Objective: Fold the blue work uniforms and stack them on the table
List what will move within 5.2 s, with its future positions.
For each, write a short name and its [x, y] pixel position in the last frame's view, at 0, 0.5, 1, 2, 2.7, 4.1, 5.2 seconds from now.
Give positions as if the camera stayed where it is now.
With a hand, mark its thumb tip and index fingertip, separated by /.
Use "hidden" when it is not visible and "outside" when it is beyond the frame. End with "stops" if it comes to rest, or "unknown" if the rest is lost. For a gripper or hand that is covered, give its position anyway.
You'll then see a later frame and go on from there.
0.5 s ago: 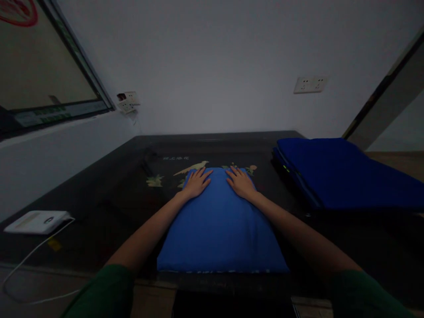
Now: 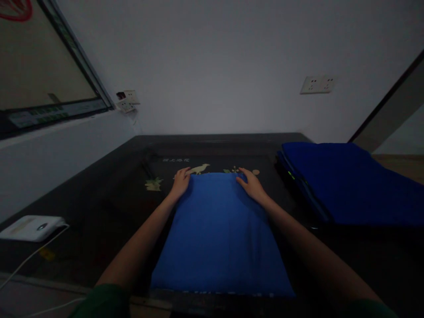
light blue work uniform: [219, 230] [220, 228] [220, 227] [218, 214] stops
left hand: [190, 175]/[192, 168] [195, 174]/[194, 178] [194, 174]/[191, 176] [212, 192]/[215, 181] [210, 230]/[218, 212] [171, 258]/[167, 258] [219, 261]/[230, 236]
right hand: [238, 177]/[237, 168] [247, 173]/[240, 169] [242, 174]/[240, 173] [229, 187]/[225, 177] [237, 223]/[230, 205] [280, 257]/[289, 265] [242, 258]/[229, 234]

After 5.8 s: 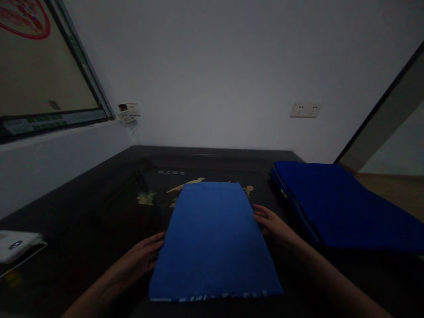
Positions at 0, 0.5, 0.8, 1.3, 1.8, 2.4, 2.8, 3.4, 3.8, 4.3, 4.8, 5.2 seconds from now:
light blue work uniform: [213, 237] [218, 239] [256, 215] [383, 177] [350, 204] [340, 202] stops
left hand: [165, 239]/[172, 233] [191, 230]/[187, 214] [229, 202]/[220, 181] [333, 169]/[314, 144] [301, 171]/[282, 165] [317, 182]/[318, 167] [361, 227]/[367, 215] [222, 228]/[216, 238] [225, 246]/[214, 257] stops
right hand: [255, 214]/[250, 204] [244, 214]/[242, 192] [274, 191]/[267, 168] [397, 155]/[377, 143] [386, 202]/[382, 194] [389, 203]/[388, 195] [375, 208]/[375, 203] [256, 228]/[257, 240] [226, 251]/[234, 262] [227, 262]/[238, 265] stops

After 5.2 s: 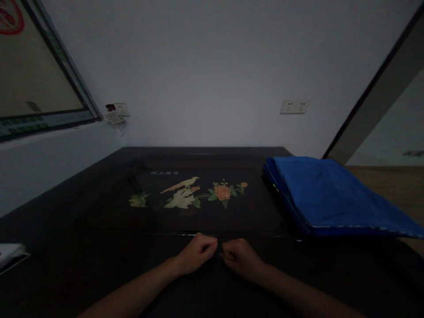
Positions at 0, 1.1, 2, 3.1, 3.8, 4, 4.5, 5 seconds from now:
light blue work uniform: [328, 193] [328, 193] [328, 193] [325, 191] [285, 156] [234, 167] [241, 163] [192, 169]
left hand: [219, 244]/[207, 253] [220, 247]/[207, 256] [220, 248]/[207, 256] [219, 246]/[207, 255] [265, 218]/[253, 184] [230, 167]/[226, 149] [198, 90]/[192, 99] [171, 69]/[175, 82]
right hand: [224, 257]/[234, 259] [225, 258]/[233, 261] [225, 258]/[233, 262] [343, 190]/[340, 194] [272, 85]/[276, 84] [282, 44]/[287, 41] [289, 38]/[308, 47] [257, 82]/[262, 100]

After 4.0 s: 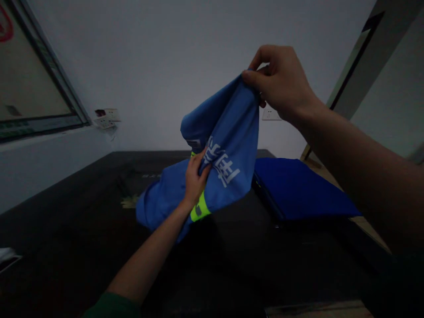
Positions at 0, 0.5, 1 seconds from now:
light blue work uniform: [215, 163] [220, 160] [183, 165]
left hand: [213, 164]/[210, 150] [185, 106]/[181, 112] [164, 88]/[167, 96]
right hand: [240, 80]/[243, 79] [245, 75]/[254, 83] [228, 101]/[234, 114]

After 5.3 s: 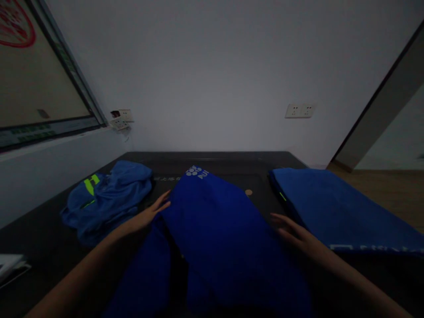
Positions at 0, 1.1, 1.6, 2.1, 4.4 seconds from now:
dark blue work uniform: [212, 243] [72, 158] [73, 173] [74, 191] [74, 191]
light blue work uniform: [338, 209] [338, 209] hidden hidden [222, 237]
left hand: [173, 200]/[173, 189] [96, 151]/[73, 133] unknown
right hand: [276, 228]/[268, 214] [312, 203]/[311, 197] unknown

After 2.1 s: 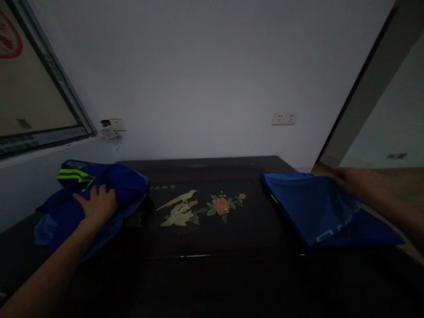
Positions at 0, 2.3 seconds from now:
left hand: [122, 197]/[121, 196] [179, 127]/[179, 133]

